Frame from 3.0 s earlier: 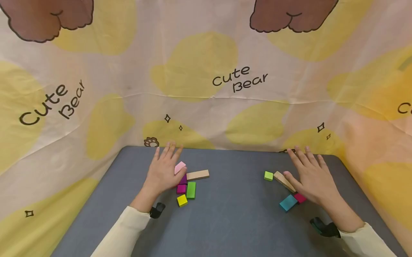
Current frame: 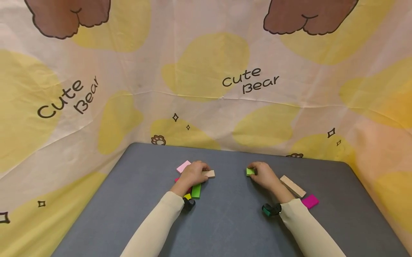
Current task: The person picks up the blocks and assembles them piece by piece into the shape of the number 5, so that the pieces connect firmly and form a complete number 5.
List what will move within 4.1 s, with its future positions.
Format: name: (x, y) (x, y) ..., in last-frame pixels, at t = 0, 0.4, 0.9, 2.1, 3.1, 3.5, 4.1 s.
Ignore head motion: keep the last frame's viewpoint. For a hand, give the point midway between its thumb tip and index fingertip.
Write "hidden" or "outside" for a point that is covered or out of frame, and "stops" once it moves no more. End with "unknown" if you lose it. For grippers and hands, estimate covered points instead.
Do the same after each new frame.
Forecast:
long natural wood block: (208, 173) (216, 171) (231, 171) (239, 171) (240, 172) (240, 172) (235, 171)
left hand: (206, 174) (215, 172) (229, 171) (238, 171) (239, 172) (239, 172) (236, 170)

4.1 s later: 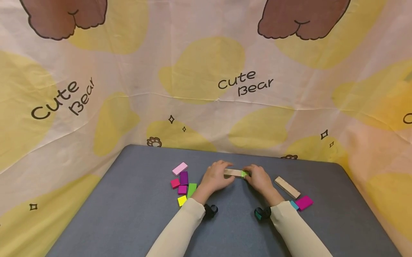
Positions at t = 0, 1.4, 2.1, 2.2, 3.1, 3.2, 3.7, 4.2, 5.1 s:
green rectangular block: (192, 189) (193, 190) (193, 190) (192, 190) (209, 177) (211, 177) (213, 174) stops
left hand: (231, 171) (198, 192) (194, 192) (194, 192) (211, 179) (213, 178) (216, 175) (218, 175) (219, 174)

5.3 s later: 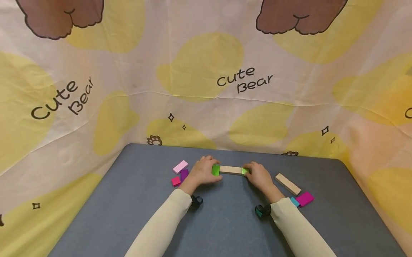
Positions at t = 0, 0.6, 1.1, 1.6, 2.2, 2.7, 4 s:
light pink block: (180, 166) (180, 166) (180, 166) (181, 166) (181, 166) (181, 166) (192, 175)
left hand: (219, 171) (203, 165) (185, 162) (178, 167) (178, 168) (178, 168) (191, 177)

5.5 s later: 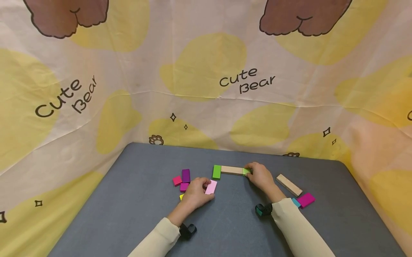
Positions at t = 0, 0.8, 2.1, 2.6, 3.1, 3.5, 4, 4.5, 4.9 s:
long natural wood block: (290, 185) (290, 185) (290, 185) (285, 183) (284, 183) (278, 181) (266, 181) (248, 186) (235, 191)
right hand: (243, 173) (243, 172) (274, 176) (281, 184) (282, 185) (277, 183) (265, 183) (247, 189) (235, 193)

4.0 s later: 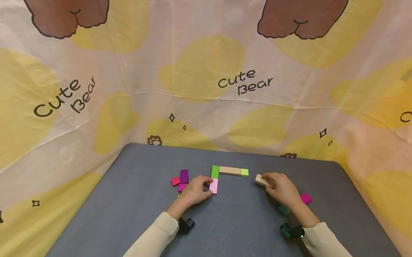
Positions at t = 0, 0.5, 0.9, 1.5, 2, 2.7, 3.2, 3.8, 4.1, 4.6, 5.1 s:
long natural wood block: (263, 181) (246, 186) (233, 191) (225, 193) (225, 194) (225, 194) (228, 195) stops
teal blue block: (284, 210) (284, 210) (284, 210) (284, 210) (284, 210) (284, 210) (284, 210) (284, 210) (284, 210) (284, 210) (285, 202)
right hand: (263, 183) (245, 189) (233, 193) (225, 196) (225, 196) (222, 196) (223, 193) (244, 193) (255, 195) (275, 198) (282, 203)

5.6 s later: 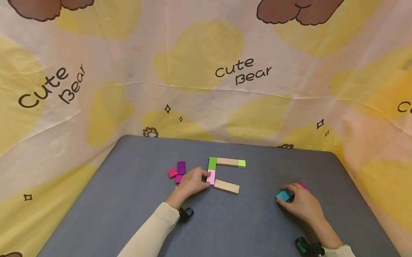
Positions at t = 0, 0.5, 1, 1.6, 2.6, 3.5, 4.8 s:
teal blue block: (283, 196) (277, 195) (262, 194) (246, 196) (242, 196) stops
right hand: (278, 196) (272, 194) (257, 194) (242, 195) (238, 197) (237, 196) (260, 185)

